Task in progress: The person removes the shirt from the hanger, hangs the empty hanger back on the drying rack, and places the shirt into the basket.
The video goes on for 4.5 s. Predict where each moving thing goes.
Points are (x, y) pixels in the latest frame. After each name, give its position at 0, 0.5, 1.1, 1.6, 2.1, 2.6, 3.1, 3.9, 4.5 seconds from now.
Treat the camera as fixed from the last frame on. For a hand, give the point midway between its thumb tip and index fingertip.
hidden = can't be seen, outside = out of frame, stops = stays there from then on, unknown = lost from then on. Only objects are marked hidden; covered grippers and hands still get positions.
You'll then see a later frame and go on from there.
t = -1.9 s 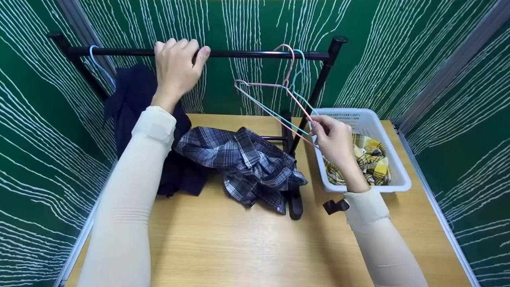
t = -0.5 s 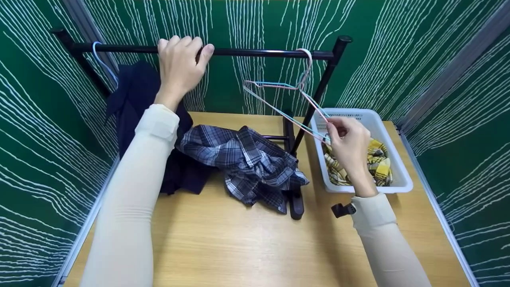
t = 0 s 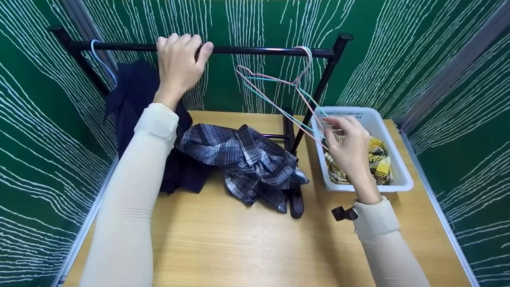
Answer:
grey plaid shirt: (249, 162) (249, 162) (249, 162) (249, 162) (251, 163) (252, 164) (253, 165) (252, 164) (261, 155)
left hand: (215, 48) (214, 48) (206, 68) (224, 111) (233, 134) (248, 151) (253, 165) (251, 165) (257, 152)
right hand: (336, 122) (315, 134) (303, 145) (300, 152) (292, 162) (280, 171) (274, 175) (278, 171) (290, 159)

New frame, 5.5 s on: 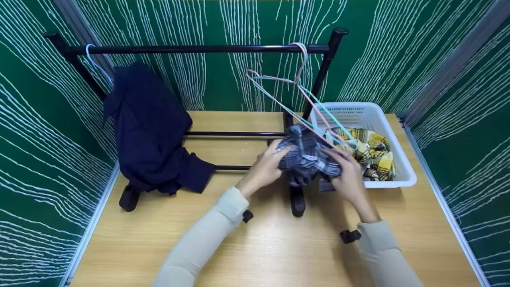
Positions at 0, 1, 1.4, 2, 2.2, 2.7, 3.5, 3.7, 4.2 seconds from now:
grey plaid shirt: (307, 156) (374, 143) (375, 125) (366, 124) (361, 125) (353, 125) (349, 131) stops
left hand: (297, 156) (358, 140) (365, 126) (356, 127) (351, 129) (351, 135) (350, 142) (350, 145) (349, 147)
right hand: (339, 158) (409, 143) (414, 120) (400, 121) (397, 127) (375, 129) (365, 141) (364, 144) (364, 148)

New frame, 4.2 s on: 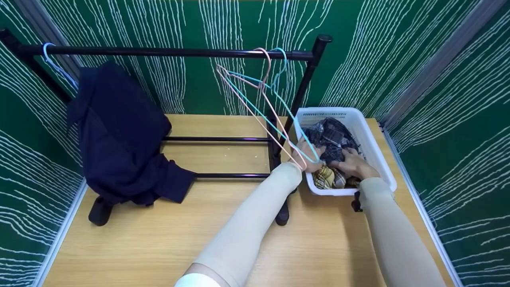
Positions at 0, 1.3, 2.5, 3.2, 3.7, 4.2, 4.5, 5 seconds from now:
light blue wire hanger: (73, 81) (73, 81) (73, 81) (73, 81) (73, 81) (73, 81) (77, 85) (87, 88)
left hand: (333, 153) (316, 155) (239, 147) (167, 118) (100, 86) (78, 80) (86, 68) (109, 73)
right hand: (347, 153) (346, 154) (342, 158) (303, 164) (290, 170) (286, 168) (281, 170) (277, 174)

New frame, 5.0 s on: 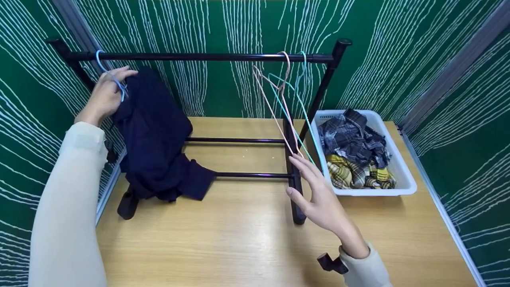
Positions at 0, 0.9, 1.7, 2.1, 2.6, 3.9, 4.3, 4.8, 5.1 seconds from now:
navy button-up shirt: (157, 136) (173, 147) (202, 147) (213, 148) (214, 148) (212, 148) (212, 148) (213, 147) (217, 145)
light blue wire hanger: (122, 90) (153, 95) (201, 96) (209, 96) (207, 97) (206, 97) (207, 97) (208, 95) (210, 85)
left hand: (141, 76) (158, 86) (197, 87) (205, 89) (194, 91) (191, 97) (191, 95) (191, 94) (192, 87)
right hand: (298, 171) (299, 174) (301, 170) (302, 169) (305, 166) (281, 120) (273, 121) (277, 116) (283, 110)

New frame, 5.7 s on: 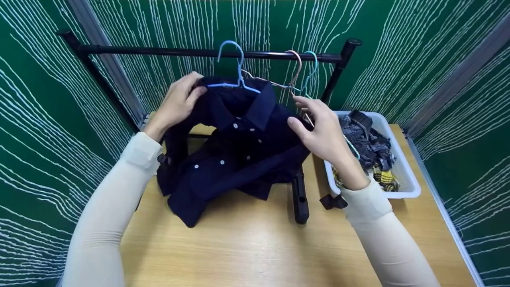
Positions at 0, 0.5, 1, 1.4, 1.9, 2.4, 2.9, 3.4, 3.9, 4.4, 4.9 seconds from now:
navy button-up shirt: (234, 148) (238, 155) (241, 160) (244, 162) stops
light blue wire hanger: (240, 88) (249, 102) (254, 110) (258, 109) (262, 112) (260, 116) (259, 116) (262, 117) (262, 120) (259, 121) (253, 120)
left hand: (217, 86) (224, 99) (228, 106) (226, 108) (225, 112) (235, 111) (248, 111) (258, 109) (262, 112) (263, 111) (255, 111)
right hand: (301, 106) (305, 116) (306, 129) (311, 128) (313, 132) (311, 136) (308, 137) (306, 137) (304, 139) (301, 141) (310, 145)

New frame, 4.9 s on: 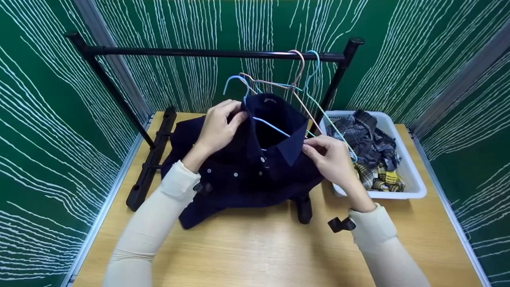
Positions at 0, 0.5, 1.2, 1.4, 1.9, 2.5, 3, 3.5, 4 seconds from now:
left hand: (258, 111) (254, 110) (257, 110) (258, 110) (258, 111) (254, 110) (248, 109) stops
right hand: (312, 145) (325, 147) (322, 139) (318, 142) (322, 148) (322, 147) (321, 148) (323, 139) (320, 142)

